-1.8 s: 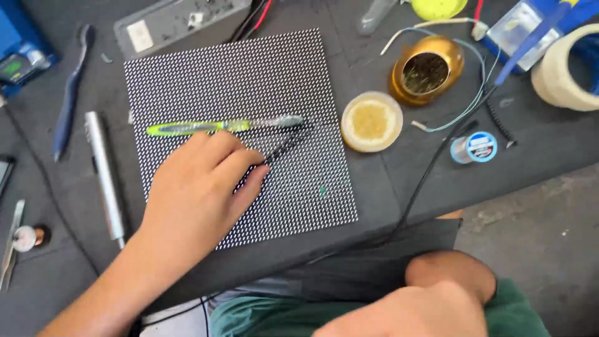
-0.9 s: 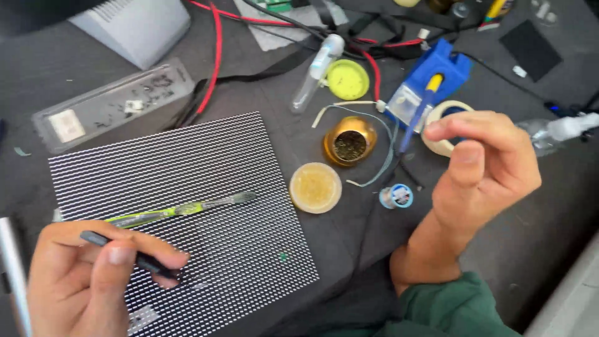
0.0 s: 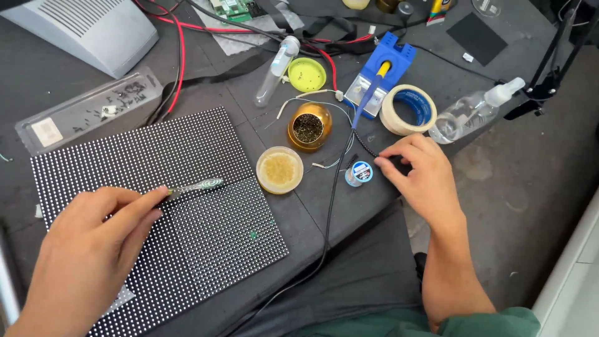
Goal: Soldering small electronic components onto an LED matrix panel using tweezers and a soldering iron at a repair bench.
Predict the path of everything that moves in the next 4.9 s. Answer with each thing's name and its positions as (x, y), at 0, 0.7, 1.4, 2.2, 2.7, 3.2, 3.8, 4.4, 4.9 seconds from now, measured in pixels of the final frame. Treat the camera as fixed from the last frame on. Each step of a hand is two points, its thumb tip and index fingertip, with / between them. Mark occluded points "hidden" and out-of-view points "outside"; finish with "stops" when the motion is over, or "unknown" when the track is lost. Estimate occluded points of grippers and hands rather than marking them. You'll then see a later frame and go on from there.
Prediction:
black curved tweezers: (151, 212) (170, 206) (168, 206) (160, 209) (152, 214) (156, 209) stops
green toothbrush: (164, 195) (164, 192) (156, 166) stops
blue solder wire spool: (359, 173) (417, 147) stops
long black component tape strip: (366, 148) (366, 148) (366, 148) (391, 141) (408, 152) (423, 162) (306, 217) (205, 241) (214, 214)
left hand: (155, 218)/(165, 190) (165, 206)/(171, 188) (161, 210)/(173, 202) (157, 212)/(173, 202) (174, 223)/(176, 210) (263, 305)/(247, 220) (270, 277)/(263, 247) (231, 251)/(240, 237) (236, 245)/(236, 237)
right hand: (380, 160)/(381, 157) (411, 145)/(423, 131) (383, 162)/(390, 151) (423, 165)/(419, 166) unknown

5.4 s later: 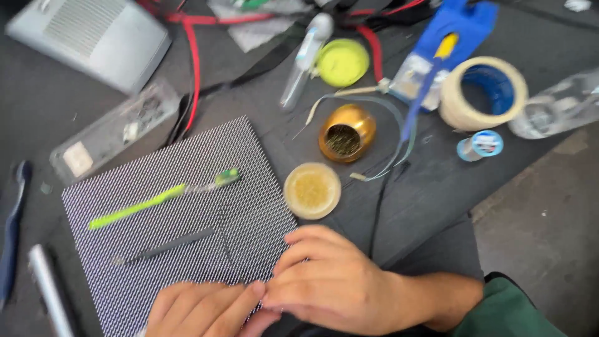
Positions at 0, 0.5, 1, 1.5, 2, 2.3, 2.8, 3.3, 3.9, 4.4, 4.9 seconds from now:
long black component tape strip: (226, 242) (213, 259) (218, 261) (210, 267) (220, 258) (208, 268) (201, 267) (187, 266) (180, 266) (268, 285) (362, 217)
left hand: (269, 298)/(258, 281) (233, 312)/(243, 298) (240, 305)/(238, 300) (233, 301)/(234, 308) (236, 302)/(234, 305) (232, 303)/(233, 303) (225, 298)/(223, 316) (230, 300)/(222, 318) (229, 302)/(216, 326) (219, 308)/(219, 324) (251, 306)/(244, 306)
right hand: (282, 302)/(266, 299) (265, 297)/(258, 285) (264, 292)/(260, 283) (262, 294)/(255, 283) (260, 291)/(253, 285) (259, 293)/(252, 287) (259, 285)/(249, 288) (258, 287)/(248, 292) (257, 292)/(247, 295) (301, 285)/(308, 284) unknown

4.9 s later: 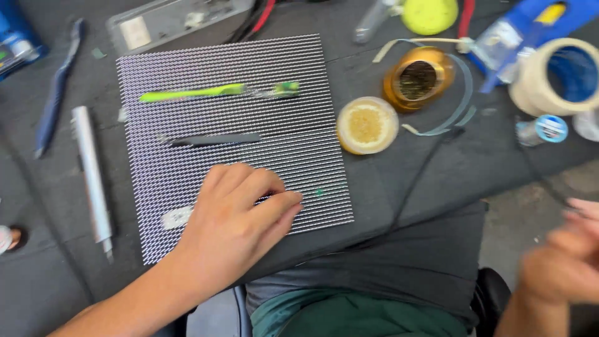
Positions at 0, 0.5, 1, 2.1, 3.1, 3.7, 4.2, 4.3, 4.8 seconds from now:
black curved tweezers: (212, 139) (212, 139) (212, 139) (228, 160) (231, 180) (270, 224) (271, 205) stops
long black component tape strip: (415, 161) (494, 135) (482, 107) (482, 107) hidden hidden hidden hidden hidden
left hand: (298, 204)/(293, 202) (315, 203)/(312, 200) (259, 166)/(250, 166) (253, 184)/(241, 143) (266, 179)/(271, 171) (293, 204)/(295, 199) (295, 193)/(294, 196) stops

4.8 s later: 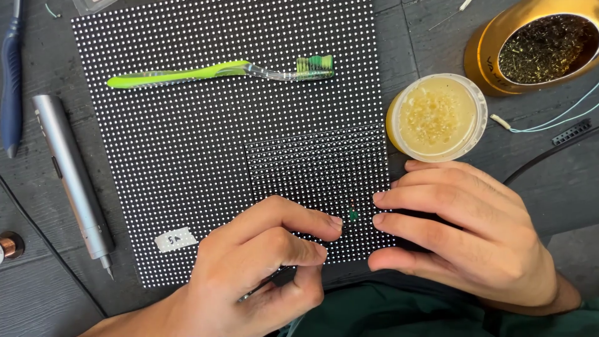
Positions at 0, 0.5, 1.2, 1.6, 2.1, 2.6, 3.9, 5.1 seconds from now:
black curved tweezers: (281, 271) (281, 273) (284, 276) (283, 276) (285, 276) (284, 275) (585, 274) (300, 198)
right hand: (368, 265)/(380, 224) (368, 266)/(380, 223) (369, 266)/(379, 223) (369, 264)/(378, 224) (370, 266)/(377, 222) (370, 266)/(378, 224) outside (426, 198)/(487, 112)

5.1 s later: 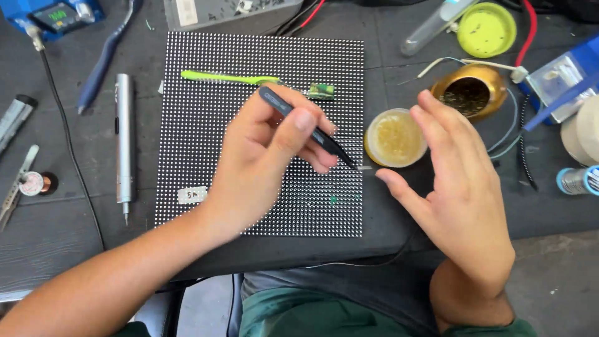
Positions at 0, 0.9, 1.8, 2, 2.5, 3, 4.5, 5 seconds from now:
black curved tweezers: (311, 129) (340, 195) (340, 195) (339, 186) (301, 146) stops
round tub of yellow flux: (396, 138) (396, 168) (394, 167) (393, 167) (404, 152) (398, 143) (389, 143) (389, 143)
left hand: (310, 115)/(314, 119) (352, 185)/(360, 175) (353, 177)/(365, 175) (353, 179)/(360, 172) (312, 154)/(313, 148) (303, 160)/(307, 156) (302, 169)/(312, 148) (300, 168)/(312, 158)
right hand: (383, 169)/(415, 111) (384, 185)/(440, 134) (382, 186)/(433, 140) (378, 181)/(431, 139) (382, 167)/(414, 120) (380, 162)/(405, 117) (340, 225)/(347, 222) (337, 228)/(346, 222)

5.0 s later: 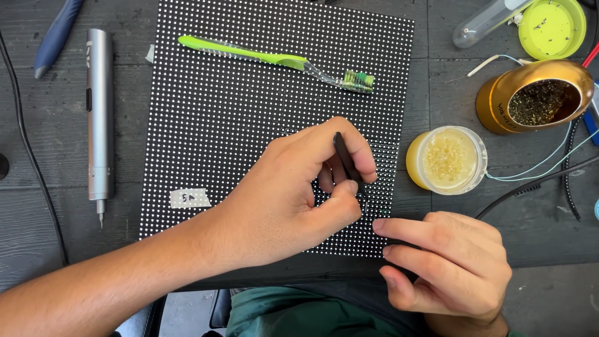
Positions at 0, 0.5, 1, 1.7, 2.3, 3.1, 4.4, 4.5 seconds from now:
black curved tweezers: (349, 166) (351, 169) (344, 157) (365, 165) (419, 235) (421, 240) (398, 225) (397, 225)
round tub of yellow flux: (447, 160) (447, 160) (447, 160) (447, 160) (478, 190) (476, 195) (468, 196) (467, 196)
left hand: (347, 190)/(366, 181) (348, 188)/(367, 183) (344, 178)/(359, 168) (361, 168)/(373, 151) (413, 251)/(434, 234) (418, 249)/(437, 238) (411, 226)/(427, 223) (411, 227)/(427, 223)
right hand: (385, 268)/(389, 254) (374, 271)/(380, 248) (394, 263)/(387, 250) (411, 194)/(475, 132) (423, 216)/(528, 187) (419, 221)/(514, 190) (407, 216)/(507, 181) (407, 217)/(504, 181)

